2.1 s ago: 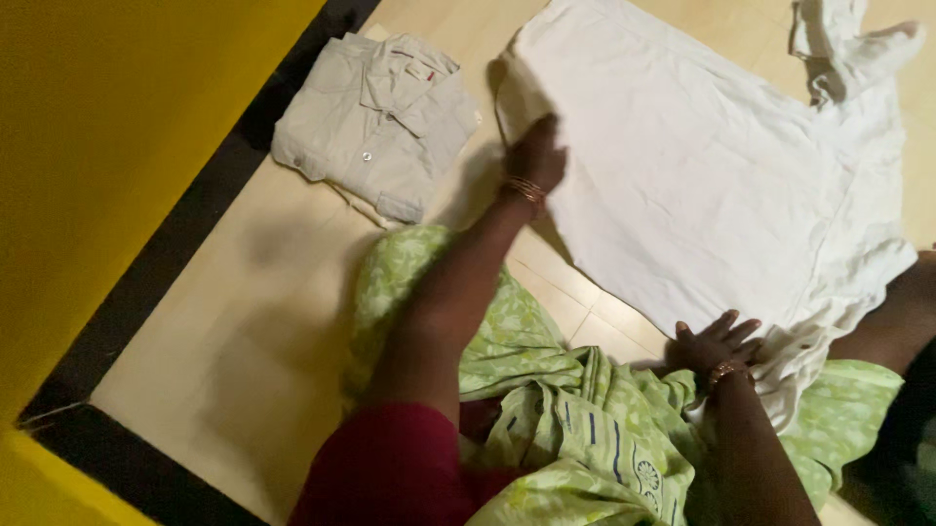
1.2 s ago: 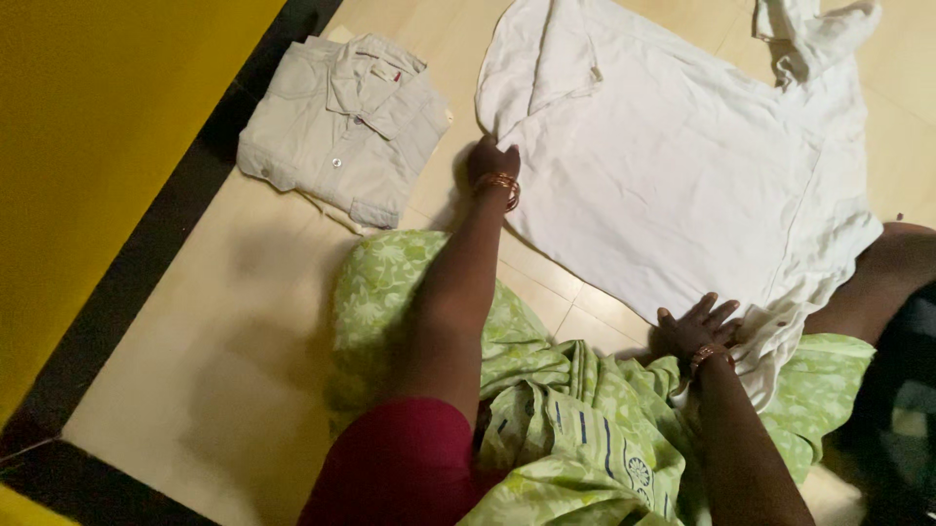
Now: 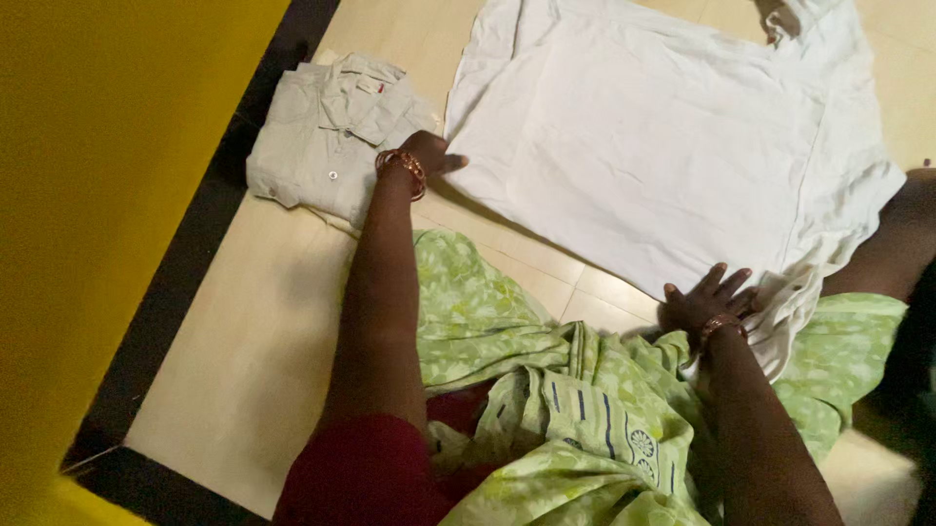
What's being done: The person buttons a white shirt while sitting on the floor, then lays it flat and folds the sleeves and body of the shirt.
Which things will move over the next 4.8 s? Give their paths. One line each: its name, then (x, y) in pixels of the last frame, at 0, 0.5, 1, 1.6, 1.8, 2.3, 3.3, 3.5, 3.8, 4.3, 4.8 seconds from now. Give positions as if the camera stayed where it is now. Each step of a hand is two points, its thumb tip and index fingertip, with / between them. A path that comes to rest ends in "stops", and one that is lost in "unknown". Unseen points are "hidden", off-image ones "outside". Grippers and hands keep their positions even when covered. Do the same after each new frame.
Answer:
white long-sleeved shirt: (676, 139) (666, 141) (677, 176) stops
left hand: (462, 163)/(437, 166) (460, 191)/(434, 188) (521, 178)/(514, 146) (529, 172)/(511, 141) (520, 164)/(503, 133) (517, 162)/(502, 126) (602, 114)/(605, 81) (523, 82)/(509, 57) (658, 126)/(672, 88) (562, 52)/(552, 21) (609, 171)/(596, 140)
right hand: (662, 290)/(721, 267) (658, 289)/(715, 265) (659, 264)/(707, 249) (766, 266)/(806, 265) (742, 250)/(788, 263) (712, 196)/(751, 171) (775, 191)/(812, 173) (774, 192)/(809, 173) (770, 189)/(803, 171) (771, 194)/(804, 177) (765, 207)/(804, 187)

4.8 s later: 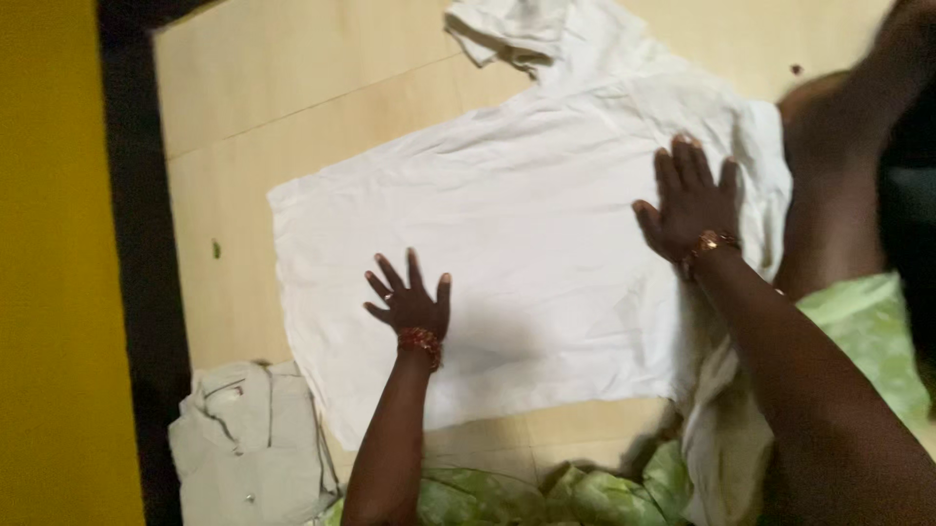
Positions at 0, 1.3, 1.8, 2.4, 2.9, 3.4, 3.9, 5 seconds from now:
left hand: (454, 276)/(419, 250) (449, 262)/(408, 236) (448, 260)/(405, 234) (449, 265)/(405, 238) (446, 265)/(404, 239) (429, 261)/(388, 240) (420, 270)/(379, 251) (373, 327)/(328, 324)
right hand: (638, 203)/(665, 147) (537, 149)/(537, 96) (447, 185)/(436, 143) (402, 214)/(398, 170) (521, 186)/(518, 133) (591, 230)/(602, 168) (640, 220)/(697, 171) (664, 256)/(734, 227)

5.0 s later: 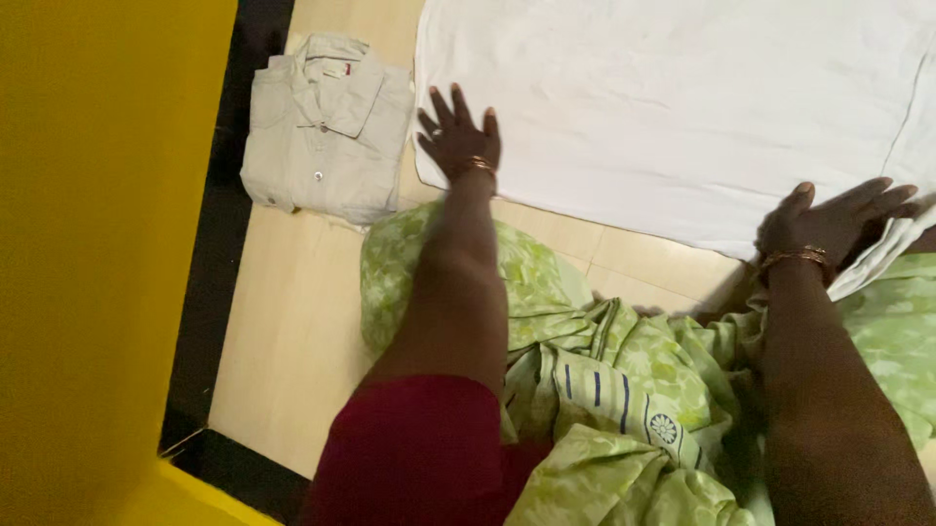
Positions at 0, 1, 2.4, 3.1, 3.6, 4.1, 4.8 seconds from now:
white long-sleeved shirt: (709, 80) (651, 126) (637, 62) (696, 61) (667, 61) (667, 61) (641, 64)
left hand: (491, 110)/(451, 84) (467, 201)/(452, 186) (487, 106)/(465, 74) (459, 90)/(442, 90) (606, 170)/(608, 113) (601, 152)/(589, 100) (478, 121)/(479, 94)
right hand: (804, 183)/(895, 185) (787, 323)/(830, 290) (894, 112)/outside (849, 165)/outside (625, 171)/(660, 122) (849, 191)/outside (916, 198)/outside

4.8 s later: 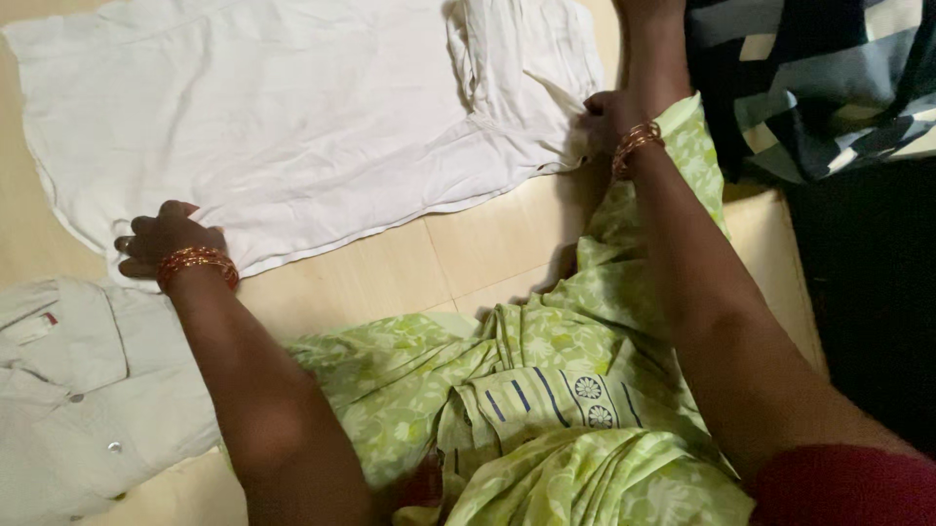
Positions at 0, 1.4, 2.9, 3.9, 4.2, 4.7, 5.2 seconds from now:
white long-sleeved shirt: (336, 102) (334, 96) (329, 105) (368, 101) (362, 102) (368, 85) (357, 89)
left hand: (202, 236)/(184, 208) (361, 194)/(336, 177) (245, 140)/(314, 120) (293, 200)/(273, 194) (159, 163)/(157, 154) (201, 111)/(214, 157) (289, 133)/(294, 120)
right hand: (581, 122)/(590, 114) (597, 47)/(595, 13) (550, 122)/(543, 103) (561, 86)/(562, 81) (579, 73)/(580, 69) (423, 125)/(416, 113) (321, 155)/(324, 138)

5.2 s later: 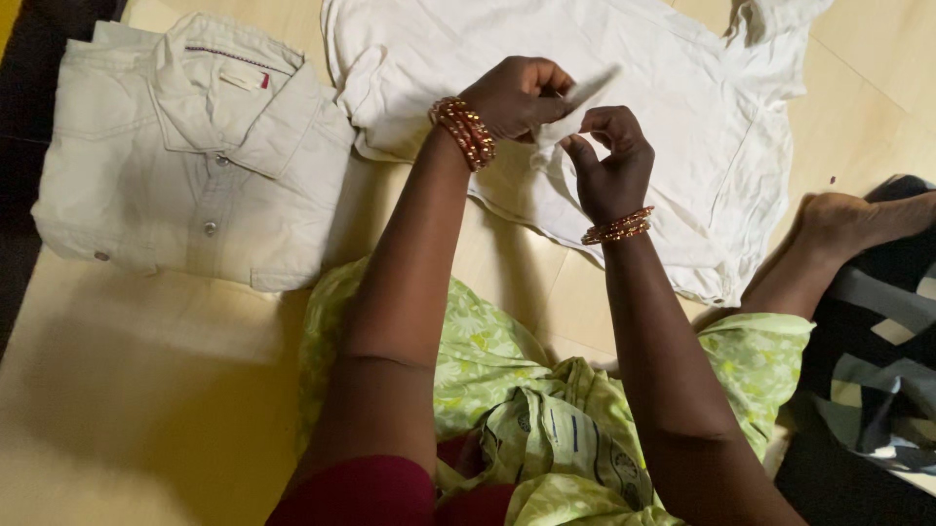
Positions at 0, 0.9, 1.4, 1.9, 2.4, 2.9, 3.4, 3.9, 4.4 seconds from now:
white long-sleeved shirt: (592, 110) (584, 103) (577, 96) (584, 101) (563, 95) (566, 101) (559, 100) (536, 94) (564, 104)
left hand: (571, 106)/(572, 98) (573, 66)/(539, 52) (525, 33)/(500, 20) (536, 10)/outside (521, 45)/(484, 40) (484, 25)/(487, 23) (490, 41)/(475, 29) (392, 38)/(408, 23) (413, 42)/(401, 55)
right hand: (566, 139)/(585, 130) (669, 126)/(680, 125) (693, 209)/(694, 210) (720, 204)/(717, 204) (695, 197)/(711, 197) (693, 199)/(710, 200) (676, 219)/(684, 217) (616, 228)/(616, 215) (579, 243)/(623, 187)

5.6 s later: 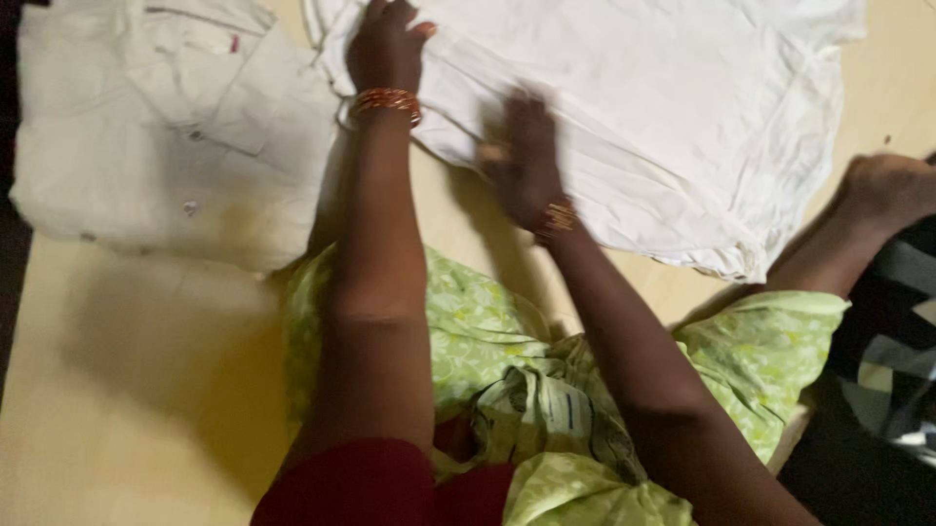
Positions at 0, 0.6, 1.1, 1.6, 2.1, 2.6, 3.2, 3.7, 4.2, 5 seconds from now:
white long-sleeved shirt: (607, 88) (562, 72) (596, 103) stops
left hand: (429, 27)/(413, 14) (418, 22)/(399, 16) (387, 12)/outside (634, 196)/(632, 142) (494, 82)/(471, 27) (469, 83)/(439, 25) (581, 185)/(580, 137) (464, 86)/(436, 33) (517, 137)/(491, 78) (470, 126)/(452, 105)
right hand: (491, 152)/(515, 97) (646, 188)/(695, 170) (670, 200)/(726, 195) (666, 201)/(714, 202) (670, 211)/(713, 214) (659, 218)/(707, 220) (653, 210)/(697, 207) (683, 211)/(717, 213) (679, 211)/(717, 209) (691, 210)/(745, 210)

